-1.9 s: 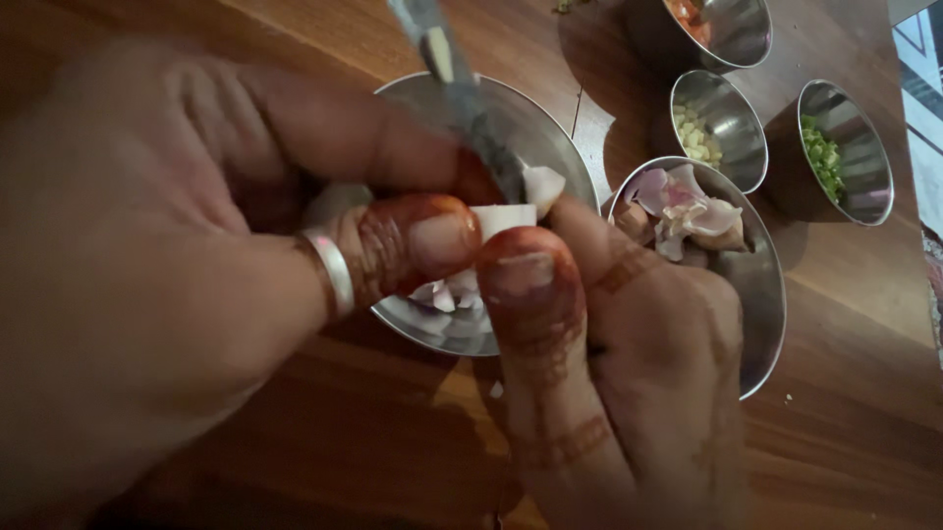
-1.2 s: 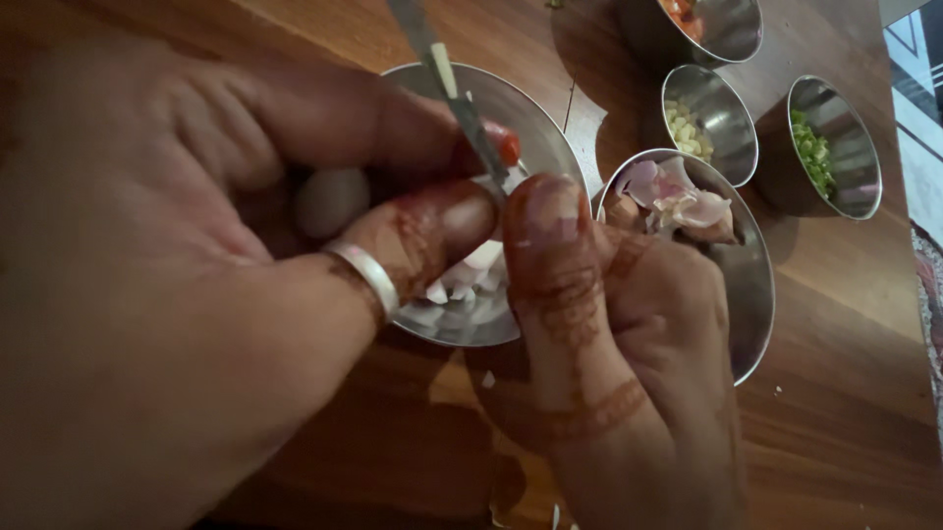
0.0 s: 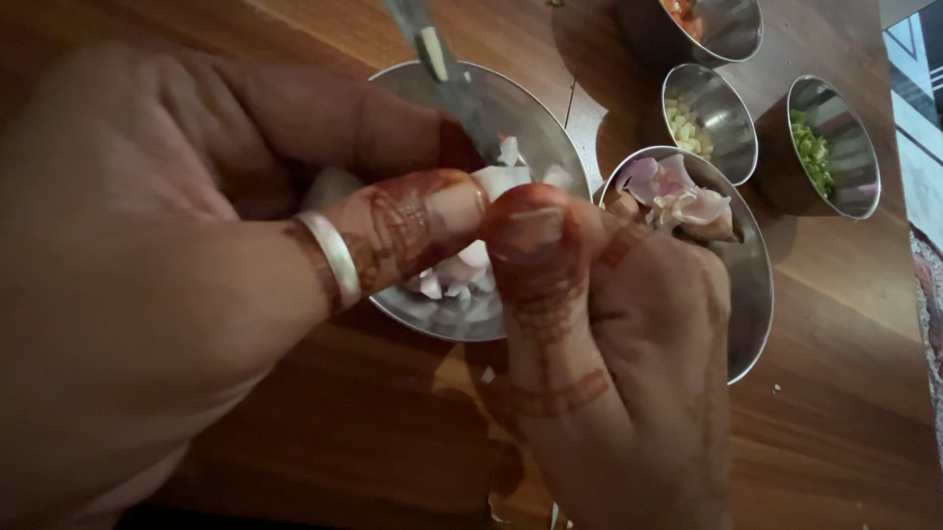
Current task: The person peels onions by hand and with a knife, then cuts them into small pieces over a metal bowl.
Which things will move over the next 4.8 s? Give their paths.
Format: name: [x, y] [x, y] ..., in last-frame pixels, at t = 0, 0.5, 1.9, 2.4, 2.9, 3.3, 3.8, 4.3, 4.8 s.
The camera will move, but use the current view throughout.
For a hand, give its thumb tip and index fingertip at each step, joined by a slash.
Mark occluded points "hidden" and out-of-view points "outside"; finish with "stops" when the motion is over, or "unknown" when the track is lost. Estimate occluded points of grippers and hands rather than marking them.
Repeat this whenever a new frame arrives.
small steel knife: [454, 85] [436, 107] [446, 99] [482, 59] [470, 67] [453, 101] [459, 99] [483, 85] [545, 57]
white onion piece: [501, 183] [494, 173] [507, 149] [519, 161] [521, 165] [508, 165] hidden hidden hidden
white onion wedge: [330, 191] [339, 190] [323, 185] [333, 194] [340, 204] [334, 199] [340, 179] [395, 142] [449, 130]
left hand: [451, 205]/[500, 176] [457, 214]/[502, 167] [424, 184]/[444, 132] [487, 183]/[504, 160] [493, 208]/[508, 184] [496, 214]/[507, 202] [453, 202]/[458, 172] [352, 231]/[437, 195] [440, 166]/[470, 89]
right hand: [503, 165]/[452, 254] [547, 170]/[438, 229] [535, 197]/[474, 281] [556, 194]/[537, 280] [568, 167]/[519, 284] [561, 166]/[580, 336] [589, 158]/[544, 313] [614, 156]/[545, 271] [603, 175]/[535, 274]

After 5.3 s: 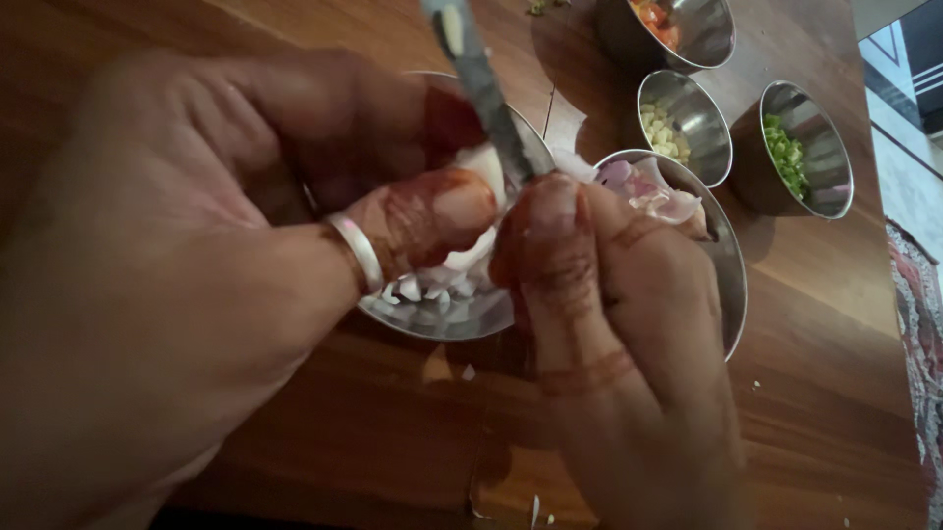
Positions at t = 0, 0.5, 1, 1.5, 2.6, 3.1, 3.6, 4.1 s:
small steel knife: [480, 85] [484, 106] [447, 134] [472, 112] [438, 149] [472, 112] [455, 99] [430, 127]
white onion wedge: [483, 174] [510, 244] [511, 211] [502, 226] [510, 201] [509, 185] [502, 180] [479, 174]
left hand: [473, 206]/[489, 149] [455, 221]/[503, 208] [435, 212]/[477, 196] [451, 205]/[481, 180] [467, 216]/[483, 210] [463, 192]/[487, 164] [469, 211]/[486, 166] [462, 211]/[491, 160]
right hand: [563, 193]/[520, 216] [430, 275]/[468, 222] [468, 232]/[486, 300] [457, 263]/[499, 265] [482, 220]/[487, 323] [496, 213]/[508, 270] [548, 182]/[500, 300] [538, 193]/[543, 333]

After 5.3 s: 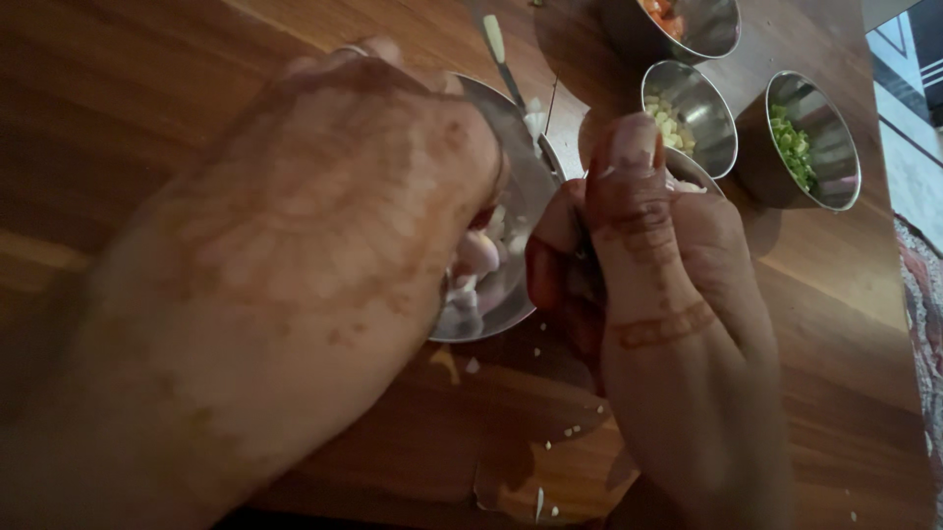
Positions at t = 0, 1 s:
small steel knife: [519, 100] [500, 106]
pink-edged onion chunk: [477, 253] [552, 215]
left hand: [498, 218]/[486, 197] [499, 196]/[532, 195]
right hand: [656, 124]/[580, 260] [471, 234]/[515, 248]

